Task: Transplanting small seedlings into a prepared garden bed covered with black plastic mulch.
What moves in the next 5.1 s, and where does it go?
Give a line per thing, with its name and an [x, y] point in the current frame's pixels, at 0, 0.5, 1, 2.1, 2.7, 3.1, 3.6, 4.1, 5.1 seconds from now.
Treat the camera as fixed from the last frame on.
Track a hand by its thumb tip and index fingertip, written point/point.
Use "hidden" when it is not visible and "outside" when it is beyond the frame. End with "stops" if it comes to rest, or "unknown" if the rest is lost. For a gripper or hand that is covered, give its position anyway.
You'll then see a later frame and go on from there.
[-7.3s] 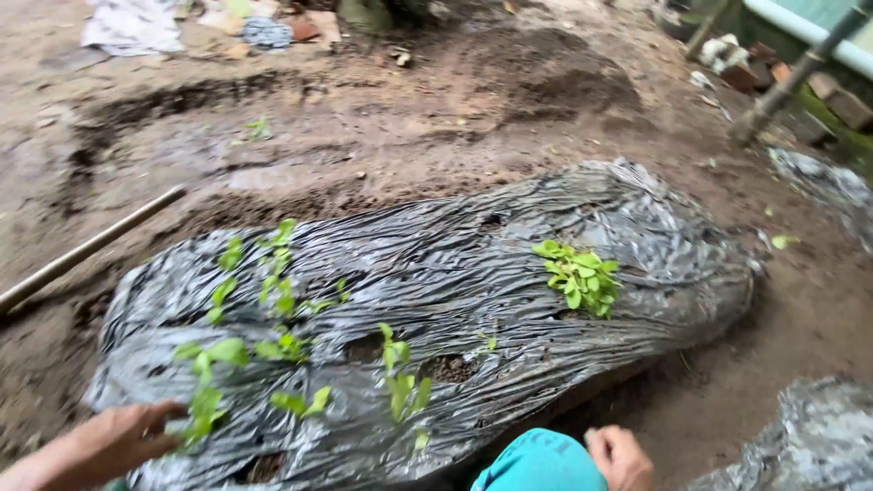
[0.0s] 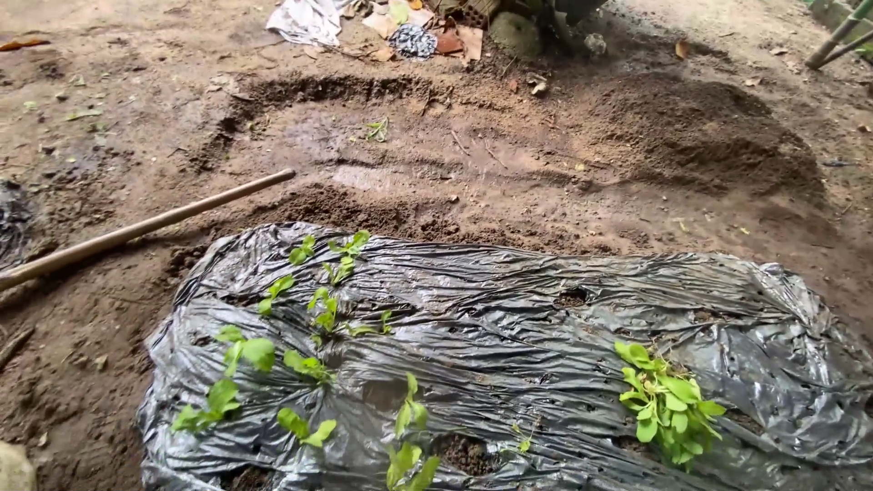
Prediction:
leafy green seedling: hidden hidden hidden hidden [673, 330] [551, 379] [530, 370] stops

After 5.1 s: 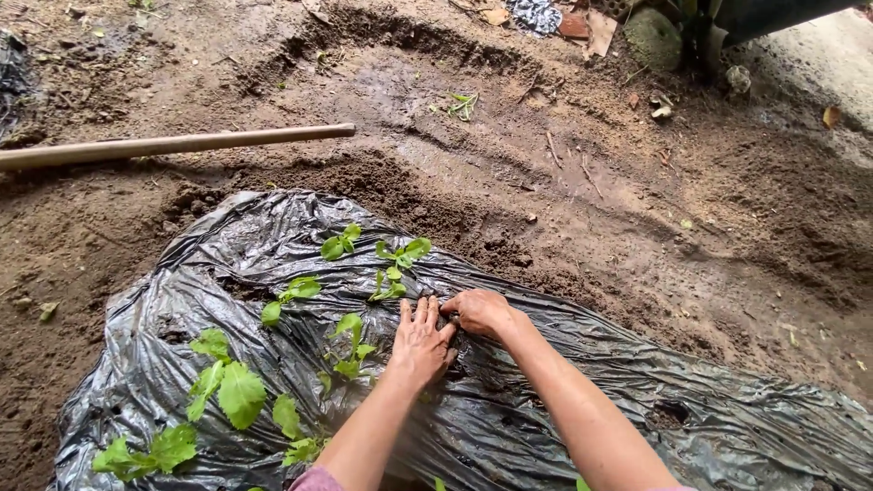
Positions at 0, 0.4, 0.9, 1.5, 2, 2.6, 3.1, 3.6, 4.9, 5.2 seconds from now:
leafy green seedling: [582, 484] [582, 484] [582, 484] [582, 484] [582, 484] outside [533, 371] [452, 305] stops
left hand: [456, 357]/[454, 327] [455, 356]/[451, 328] [455, 361]/[446, 332] [454, 358]/[448, 329] [453, 356]/[451, 329] [454, 354]/[454, 323] [452, 357]/[450, 330] [453, 355]/[450, 331] [449, 344]/[451, 333] [438, 339]/[445, 335]
right hand: [455, 317]/[439, 317] [459, 317]/[450, 322] [455, 326]/[457, 328] [454, 334]/[453, 327] [585, 392]/[572, 379] outside [537, 375]/[537, 357] [469, 305]/[469, 311] [481, 326]/[474, 325] [496, 335]/[480, 323]

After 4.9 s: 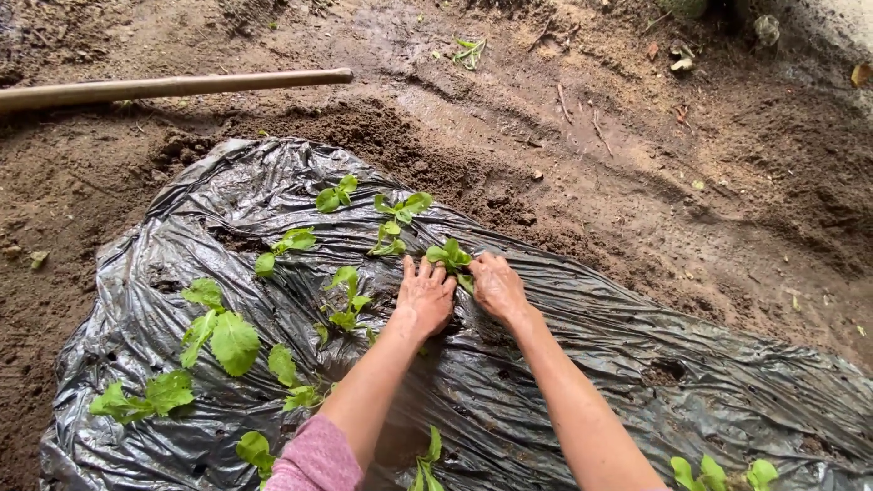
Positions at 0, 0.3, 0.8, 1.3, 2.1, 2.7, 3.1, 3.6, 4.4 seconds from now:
left hand: [449, 297]/[451, 287] [438, 291]/[445, 288] [417, 407]/[411, 390] outside outside outside outside outside outside
right hand: [482, 281]/[475, 280] [497, 289]/[482, 277] outside outside outside outside outside outside outside

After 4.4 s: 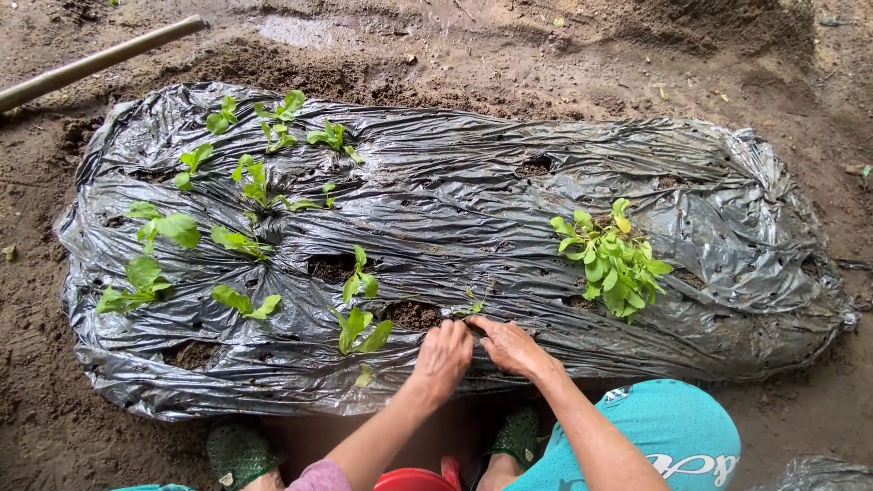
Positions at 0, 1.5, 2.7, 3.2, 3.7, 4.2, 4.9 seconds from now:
left hand: [453, 353]/[459, 343] [444, 378]/[470, 343] [422, 333]/[432, 332] [425, 332]/[427, 330] [416, 326]/[425, 325] stops
right hand: [482, 342]/[467, 323] [489, 353]/[464, 334] [503, 350]/[466, 321] [473, 350]/[457, 340] [483, 366]/[460, 360] [479, 364]/[456, 358] [479, 369]/[448, 346]

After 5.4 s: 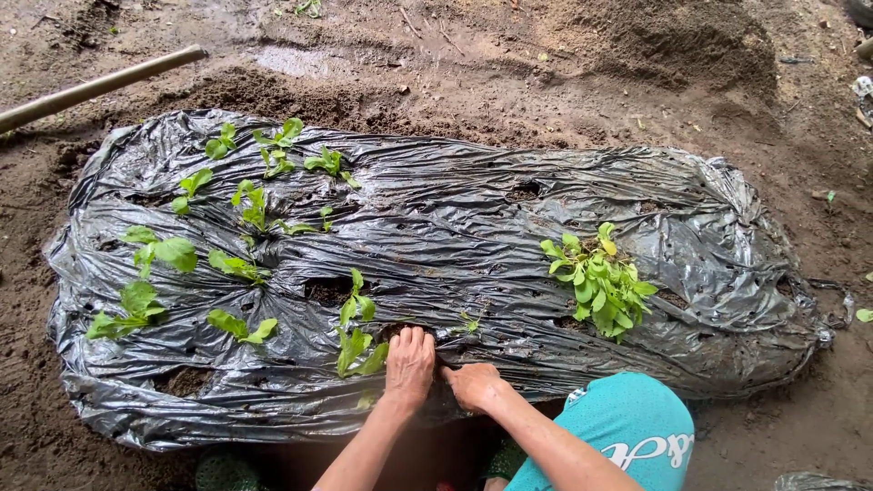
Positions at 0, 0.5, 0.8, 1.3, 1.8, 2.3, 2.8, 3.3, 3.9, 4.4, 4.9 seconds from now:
small green seedling: hidden hidden hidden hidden [558, 250] [565, 240] [525, 303] [477, 336] [474, 350] [478, 351] [462, 346]
left hand: [410, 350]/[423, 350] [411, 352]/[423, 350] [408, 352]/[422, 350] [409, 350]/[420, 349] [404, 351]/[419, 349] [406, 354]/[420, 351] [429, 345]/[425, 341] [441, 389]/[449, 374] [426, 370]/[442, 363] [435, 343]/[439, 355] [433, 340]/[439, 349]
right hand: [468, 388]/[447, 377] [456, 391]/[451, 386] [455, 389]/[449, 384] [471, 391]/[454, 376] [568, 268]/[572, 259] [575, 254]/[574, 253] [514, 320]/[516, 306] [470, 353]/[477, 348] [467, 367]/[474, 362] [470, 366]/[477, 365] [463, 369]/[460, 356]

